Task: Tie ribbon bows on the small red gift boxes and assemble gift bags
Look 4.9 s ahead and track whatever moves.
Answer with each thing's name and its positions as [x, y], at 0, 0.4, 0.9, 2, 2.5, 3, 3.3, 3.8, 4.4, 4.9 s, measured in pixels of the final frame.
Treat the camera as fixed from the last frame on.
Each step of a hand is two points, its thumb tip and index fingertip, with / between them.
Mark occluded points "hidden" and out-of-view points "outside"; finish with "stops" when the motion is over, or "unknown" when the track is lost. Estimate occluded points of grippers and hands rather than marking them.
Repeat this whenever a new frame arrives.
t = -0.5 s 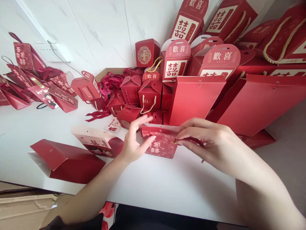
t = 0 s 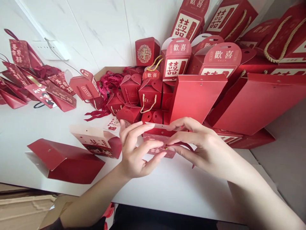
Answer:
small red patterned gift box: [159, 141] [160, 141] [160, 143] [160, 148] [161, 149] [159, 149] [159, 149] [160, 150] [159, 148] [158, 147]
dark red ribbon strap with gold stud: [182, 146] [180, 146] [184, 141] [172, 141] [173, 140] hidden hidden hidden [171, 145] [169, 152]
left hand: [162, 150]/[161, 146] [160, 146]/[161, 148] [157, 138]/[150, 119] [158, 142]/[162, 138] [159, 142]/[162, 140] [156, 142]/[162, 141] [157, 143]/[159, 138] [160, 145]/[163, 142] [155, 143]/[158, 142] [154, 147]/[154, 142]
right hand: [174, 147]/[168, 148] [170, 148]/[166, 146] [178, 142]/[175, 145] [168, 142]/[165, 142] [169, 139]/[167, 140] [170, 145]/[166, 146] [170, 143]/[167, 145] [168, 143]/[165, 143] [163, 146]/[162, 144] [165, 154]/[160, 151]

